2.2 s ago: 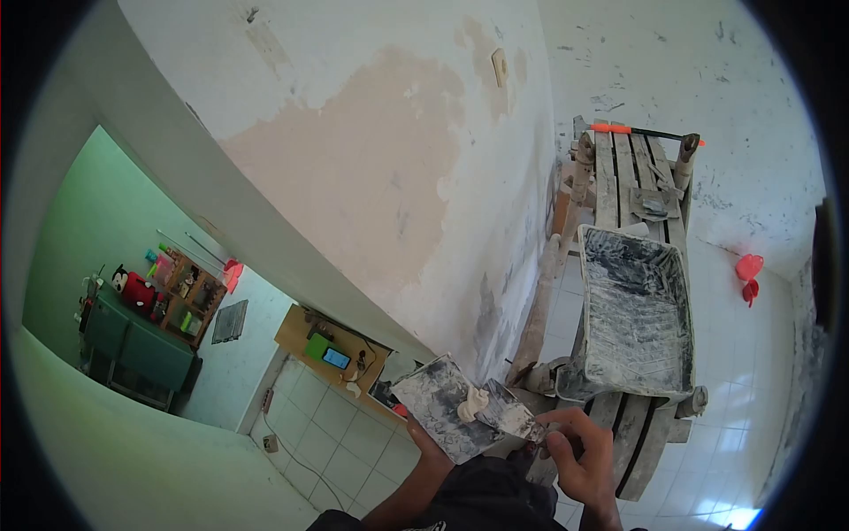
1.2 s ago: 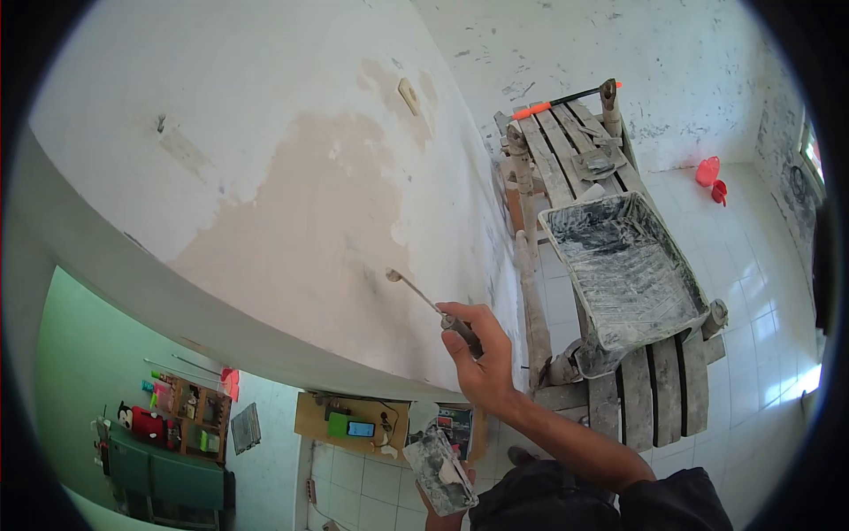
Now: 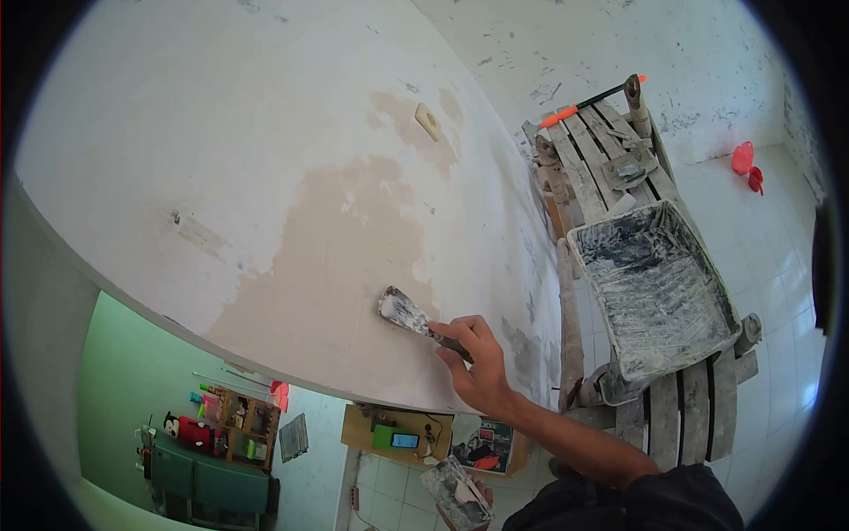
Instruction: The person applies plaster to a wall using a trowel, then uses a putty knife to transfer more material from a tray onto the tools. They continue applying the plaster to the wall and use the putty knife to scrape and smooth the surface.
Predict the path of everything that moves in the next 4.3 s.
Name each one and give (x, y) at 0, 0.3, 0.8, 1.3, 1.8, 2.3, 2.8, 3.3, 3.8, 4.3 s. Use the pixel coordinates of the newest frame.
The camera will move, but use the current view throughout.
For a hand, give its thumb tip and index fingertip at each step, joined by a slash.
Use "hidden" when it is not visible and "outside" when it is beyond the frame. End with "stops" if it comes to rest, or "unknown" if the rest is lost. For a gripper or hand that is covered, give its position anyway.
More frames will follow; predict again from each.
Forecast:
narrow putty knife with dark handle: (421, 325) (445, 375) (435, 367) (446, 363) (452, 379) (407, 336) (404, 338) (430, 366) (440, 393) (449, 403)
left hand: (438, 482)/(453, 472) (446, 476)/(466, 470) (446, 483)/(464, 477) (448, 484)/(465, 479) (453, 487)/(473, 477) (455, 485)/(472, 484) (450, 481)/(467, 474) (446, 483)/(464, 472) (437, 482)/(458, 467) (434, 490)/(453, 470)
right hand: (446, 353)/(436, 330) (464, 405)/(455, 383) (455, 392)/(448, 365) (461, 393)/(452, 367) (468, 412)/(460, 388) (431, 370)/(424, 340) (431, 375)/(420, 344) (455, 395)/(446, 368) (465, 419)/(454, 396) (479, 425)/(466, 404)

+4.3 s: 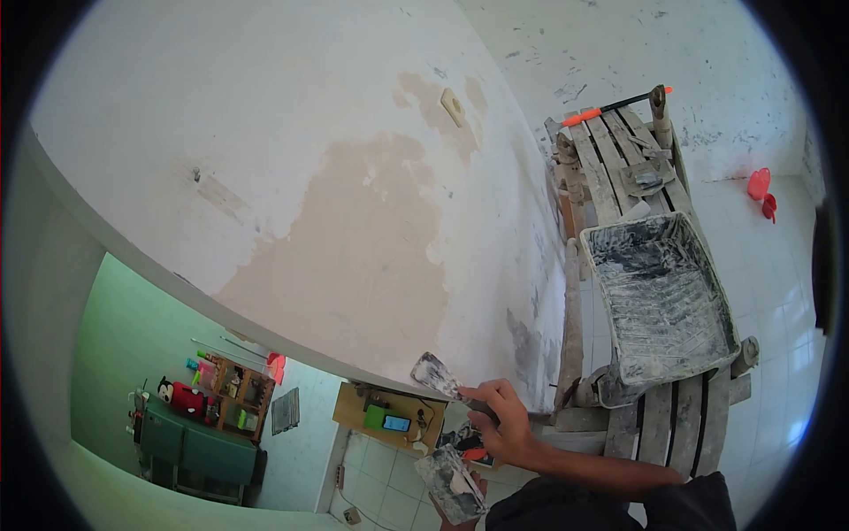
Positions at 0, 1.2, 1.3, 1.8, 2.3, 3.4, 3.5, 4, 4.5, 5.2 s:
narrow putty knife with dark handle: (450, 388) (405, 374) (383, 357) (386, 370) (397, 374) (507, 474) (507, 476) (493, 465) (529, 390) (472, 376)
rectangular plastering trowel: (451, 485) (442, 494) (440, 496) (427, 490) (436, 488) (428, 463) (439, 462) (473, 472) (456, 471) (452, 477)
left hand: (423, 475)/(445, 456) (418, 495)/(445, 474) (418, 489)/(440, 469) (399, 487)/(418, 467) (406, 488)/(429, 467) (401, 475)/(418, 444) (405, 481)/(415, 446) (435, 498)/(435, 453) (425, 465)/(441, 446) (418, 475)/(437, 451)
right hand: (477, 413)/(467, 389) (430, 409)/(420, 382) (417, 401)/(404, 374) (409, 403)/(402, 380) (424, 403)/(414, 381) (534, 479)/(526, 465) (528, 480)/(521, 467) (522, 472)/(510, 456) (554, 407)/(540, 392) (481, 399)/(478, 379)

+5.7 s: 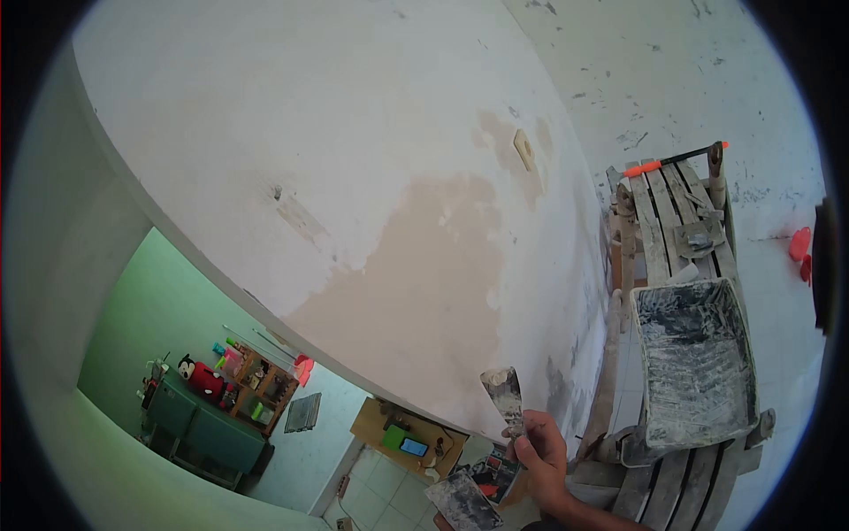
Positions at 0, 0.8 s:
left hand: (437, 484)/(459, 464) (452, 470)/(473, 447)

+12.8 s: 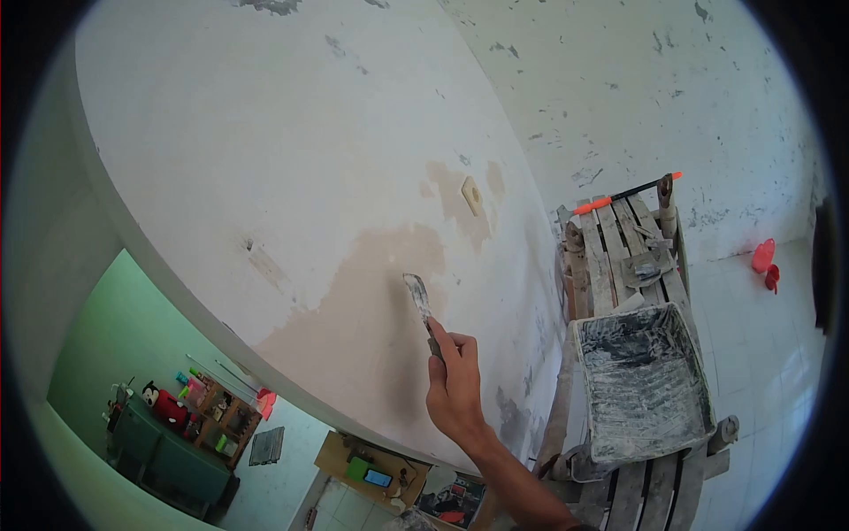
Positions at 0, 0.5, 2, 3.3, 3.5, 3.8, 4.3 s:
narrow putty knife with dark handle: (424, 312) (421, 293) (398, 338) (412, 410) (412, 360) (414, 404) (405, 372)
right hand: (436, 361)/(433, 321) (431, 345)/(430, 302) (420, 390)/(411, 350) (429, 450)/(416, 415) (425, 410)/(419, 369) (425, 450)/(415, 415) (419, 425)/(413, 384)

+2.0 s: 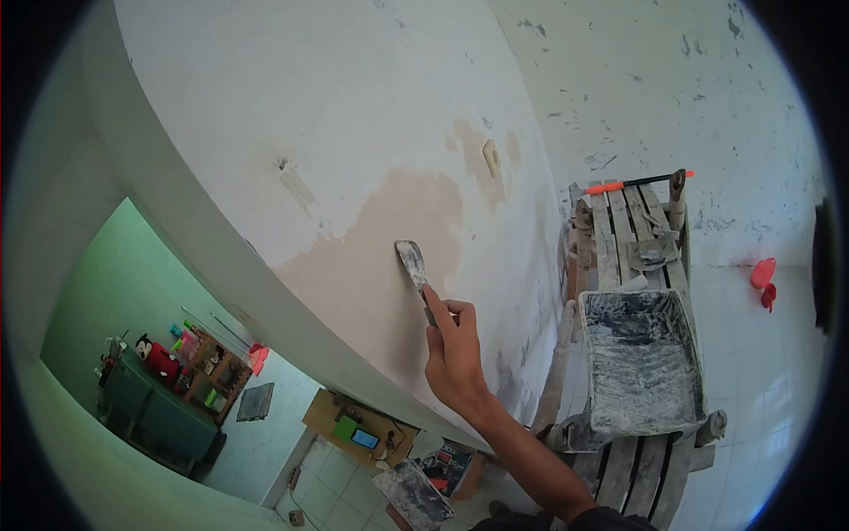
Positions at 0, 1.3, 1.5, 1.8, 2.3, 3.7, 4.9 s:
narrow putty knife with dark handle: (419, 279) (424, 356) (431, 303) (428, 350) (423, 314) (484, 464) (495, 446)
rectangular plastering trowel: hidden (408, 498) (406, 497) (409, 497) (406, 494) (411, 469) (437, 472)
right hand: (436, 335)/(432, 291) (437, 401)/(429, 361) (438, 357)/(438, 312) (434, 400)/(428, 360) (432, 372)/(431, 327) (512, 475)/(486, 462) (538, 449)/(501, 433)

